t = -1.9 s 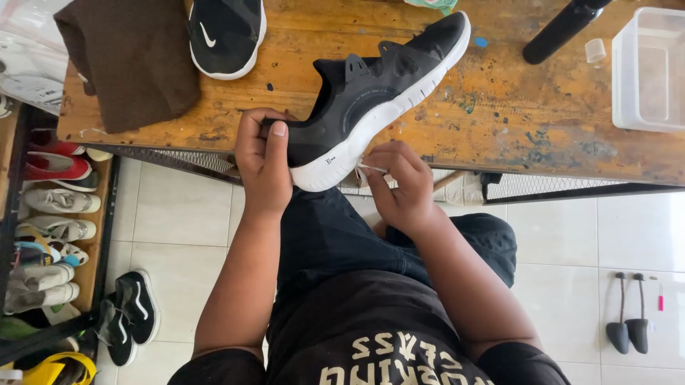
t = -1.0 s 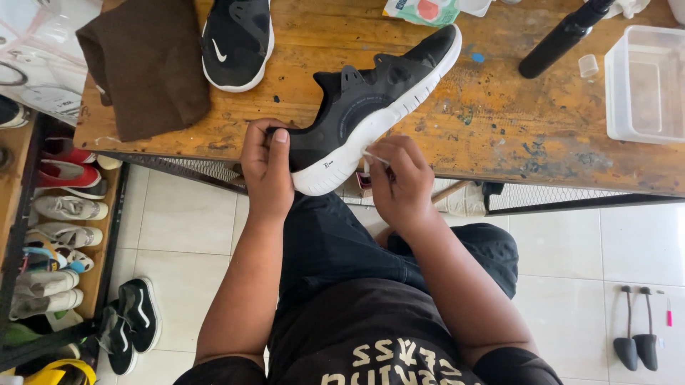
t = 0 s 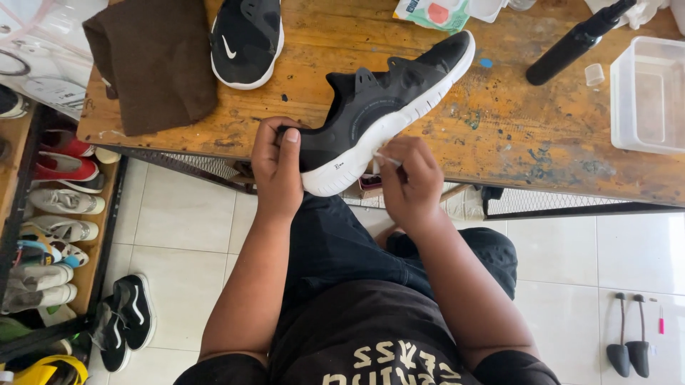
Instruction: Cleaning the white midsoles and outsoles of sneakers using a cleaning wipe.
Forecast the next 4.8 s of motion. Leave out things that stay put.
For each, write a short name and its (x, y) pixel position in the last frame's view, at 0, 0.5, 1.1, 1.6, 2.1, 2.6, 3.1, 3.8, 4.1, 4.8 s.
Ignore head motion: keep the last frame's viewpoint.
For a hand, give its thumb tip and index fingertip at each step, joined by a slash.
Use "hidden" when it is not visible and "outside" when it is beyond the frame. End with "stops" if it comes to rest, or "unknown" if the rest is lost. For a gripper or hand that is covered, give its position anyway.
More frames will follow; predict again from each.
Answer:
small white wipe on a thin stick: (382, 158) (409, 186) (408, 213) (383, 178) (367, 180) (377, 169) (365, 185) (376, 172) stops
left hand: (290, 129)/(299, 130) (283, 124)/(291, 128) (282, 124)/(289, 129) (287, 127)/(295, 127) (325, 139)/(296, 129) (327, 141)/(296, 130) (329, 142)/(296, 131) (327, 144)/(296, 133) stops
right hand: (382, 152)/(379, 154) (411, 181)/(412, 185) (400, 207)/(402, 206) (385, 175)/(383, 171) (370, 174)/(362, 172) (380, 165)/(375, 164) (363, 181)/(355, 176) (380, 168)/(373, 169) (380, 166)/(374, 167) (372, 172)/(371, 170)

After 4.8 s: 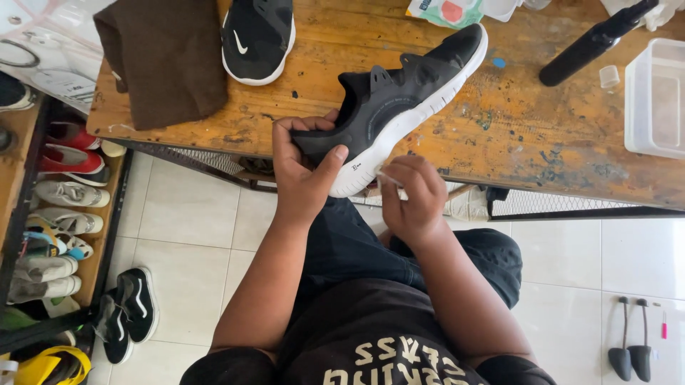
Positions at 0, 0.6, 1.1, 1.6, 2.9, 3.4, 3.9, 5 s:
small white wipe on a thin stick: (385, 178) (388, 178) (364, 192) (375, 189) (360, 198) (380, 182) (355, 197) (365, 204)
right hand: (382, 173)/(382, 171) (387, 173)/(385, 172) (370, 191)/(363, 190) (378, 186)/(373, 182) (365, 196)/(361, 193) (383, 179)/(378, 177) (359, 200)/(355, 196) (364, 196)/(363, 197)

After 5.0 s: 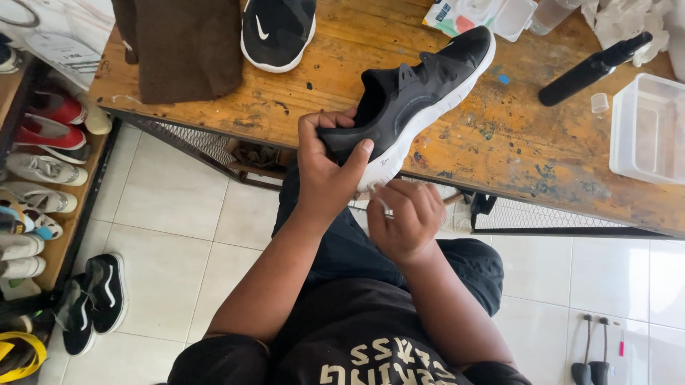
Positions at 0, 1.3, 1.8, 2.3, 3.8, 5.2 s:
black sneaker with white sole: (409, 107) (410, 109) (409, 109) (405, 94) (400, 88) (394, 80)
small white wipe on a thin stick: (378, 197) (412, 192) (418, 197) (423, 193) (423, 190) (429, 186)
left hand: (368, 138)/(335, 131) (373, 141)/(339, 135) (369, 137)/(348, 144) (400, 144)/(381, 154) (419, 144)/(403, 152) (401, 143)/(387, 153)
right hand: (378, 188)/(376, 189) (415, 185)/(414, 190) (417, 191)/(422, 198) (420, 188)/(423, 194) (417, 179)/(419, 182) (431, 172)/(425, 178)

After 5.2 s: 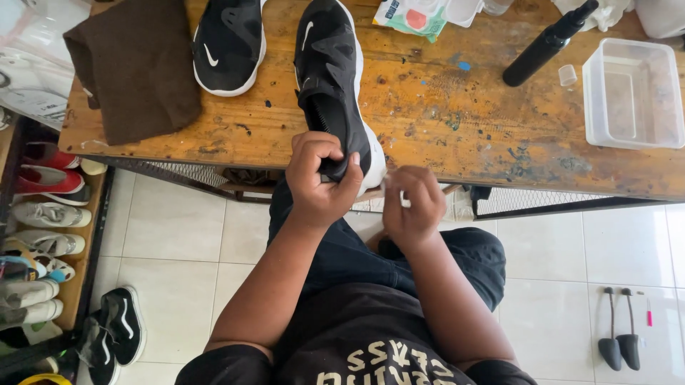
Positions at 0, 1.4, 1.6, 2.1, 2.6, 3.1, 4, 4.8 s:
small white wipe on a thin stick: (393, 188) (399, 173) (390, 185) (387, 187) (392, 182) (403, 175) (394, 175) (403, 171)
left hand: (352, 151)/(340, 162) (381, 146)/(374, 153) (379, 144)/(370, 152) (380, 145)/(371, 151) stops
right hand: (392, 174)/(388, 180) (403, 169)/(399, 172) (395, 182)/(389, 182) (392, 181)/(388, 184) (402, 177)/(392, 182) (405, 170)/(401, 171) (401, 172)/(395, 177) (404, 165)/(399, 166)

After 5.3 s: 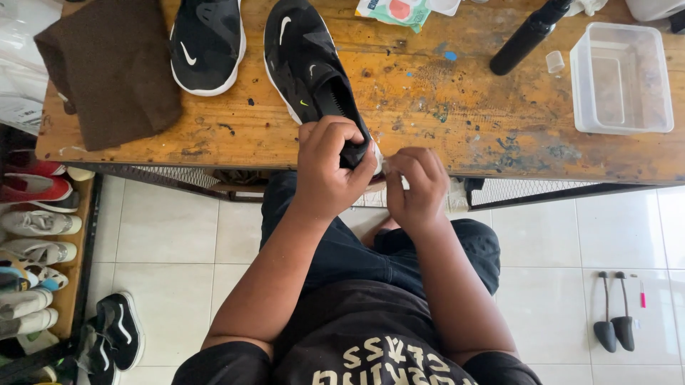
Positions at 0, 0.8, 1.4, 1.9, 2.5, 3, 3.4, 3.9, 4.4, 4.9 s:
black sneaker with white sole: (316, 86) (316, 82) (321, 88) (325, 88) (326, 85) (316, 92) (295, 124) (289, 187) (319, 221) (335, 223)
small white wipe on a thin stick: (389, 167) (377, 176) (418, 208) (422, 235) (416, 234) stops
left hand: (370, 141)/(360, 145) (369, 140)/(358, 144) (369, 140)/(357, 141) (381, 140)/(360, 136) (379, 145)/(359, 138) (313, 116)/(315, 123) (248, 116)/(266, 146) (229, 132)/(252, 164) (244, 134)/(279, 160) (275, 138)/(307, 155)
right hand: (392, 163)/(387, 166) (384, 172)/(379, 175) (416, 203)/(416, 203) (422, 230)/(422, 230) (415, 231)/(415, 232) stops

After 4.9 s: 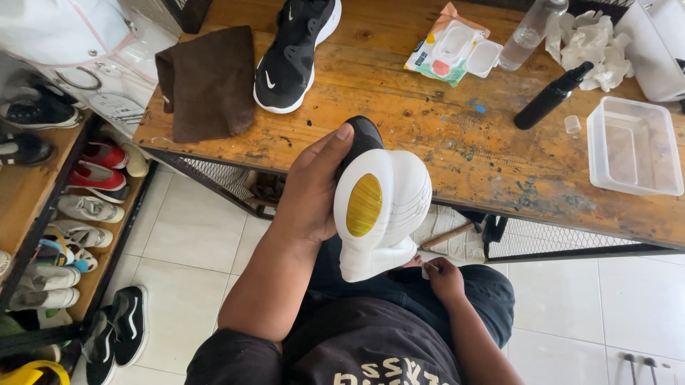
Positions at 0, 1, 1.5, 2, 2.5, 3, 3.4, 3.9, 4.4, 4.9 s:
black sneaker with white sole: (379, 203) (383, 229) (383, 237) (383, 241) (386, 240) (387, 234) (389, 234) (393, 235) (399, 242) (399, 241)
small white wipe on a thin stick: (428, 268) (427, 268) (427, 267) (424, 266) (423, 266) (423, 268) (424, 268) (425, 264) (444, 258) (412, 263)
left hand: (346, 131)/(367, 148) (369, 161)/(380, 176) (374, 172)/(383, 183) (375, 176)/(384, 189) (378, 175)/(387, 190) (375, 171)/(384, 184) (380, 172)/(390, 182) (384, 174)/(393, 182) (389, 184)/(403, 193) (391, 182)/(406, 191)
right hand: (426, 264)/(427, 266) (426, 264)/(427, 264) (425, 264)/(426, 264) (423, 264)/(424, 263) (421, 264)/(424, 262) (420, 265)/(423, 264) (421, 265)/(423, 264) (424, 260)/(425, 261) (445, 254)/(449, 255) (418, 262)/(413, 263)

